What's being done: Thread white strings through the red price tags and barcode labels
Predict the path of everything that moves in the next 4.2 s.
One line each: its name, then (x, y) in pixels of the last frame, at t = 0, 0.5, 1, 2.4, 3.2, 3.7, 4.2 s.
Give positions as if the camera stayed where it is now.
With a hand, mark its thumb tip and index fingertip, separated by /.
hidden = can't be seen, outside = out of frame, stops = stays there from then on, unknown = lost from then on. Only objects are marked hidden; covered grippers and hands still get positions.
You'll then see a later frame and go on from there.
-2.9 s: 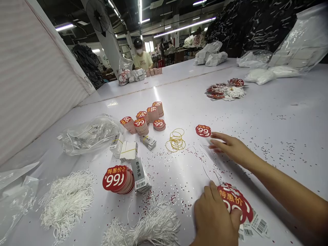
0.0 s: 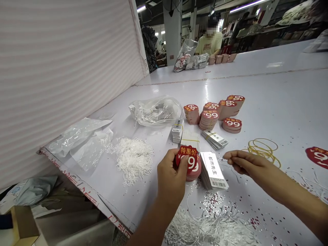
red 99 price tag: (188, 161) (207, 190) (225, 201) hidden outside outside outside
white barcode label: (214, 169) (227, 177) (240, 182) hidden hidden outside hidden
white string: (223, 160) hidden hidden hidden (297, 243) outside outside
left hand: (185, 155)/(186, 154) (209, 179)/(205, 176) (224, 188)/(220, 185) unknown
right hand: (227, 153)/(222, 158) (223, 159)/(237, 176) (233, 161)/(251, 181) unknown

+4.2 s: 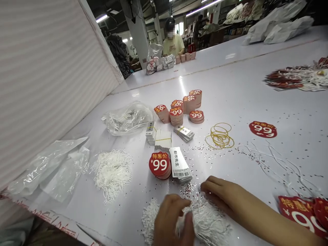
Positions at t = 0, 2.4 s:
left hand: (186, 210)/(193, 206) (148, 189)/(154, 184)
right hand: (204, 192)/(203, 201) (202, 159)/(203, 162)

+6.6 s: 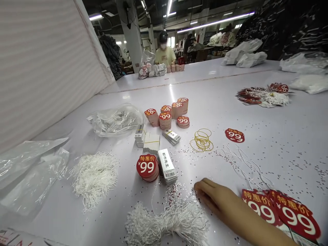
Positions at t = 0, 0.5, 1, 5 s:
right hand: (199, 191)/(196, 199) (197, 193)/(201, 203) (188, 152)/(186, 153) (230, 170)/(225, 168)

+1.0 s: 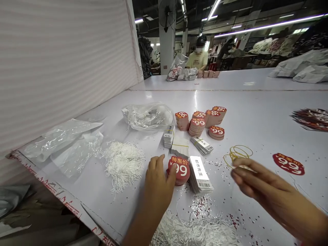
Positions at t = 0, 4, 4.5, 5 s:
red 99 price tag: (179, 168) hidden outside outside
right hand: (238, 167)/(229, 167) (290, 204)/(279, 199) (210, 200)/(212, 208) (251, 173)/(252, 180)

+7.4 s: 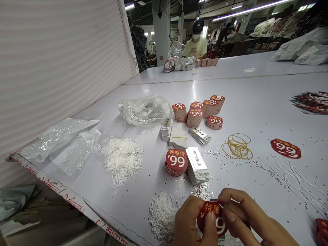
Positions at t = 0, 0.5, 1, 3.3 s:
red 99 price tag: (213, 218) (216, 217) (241, 229) hidden
left hand: (210, 209)/(211, 220) (214, 220)/(222, 230) (235, 226)/(247, 238) (172, 157)/(170, 149)

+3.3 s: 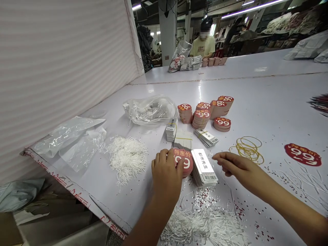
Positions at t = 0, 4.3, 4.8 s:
red 99 price tag: (182, 161) outside outside
left hand: (177, 158)/(175, 150) (198, 199)/(203, 200) (171, 175)/(174, 173)

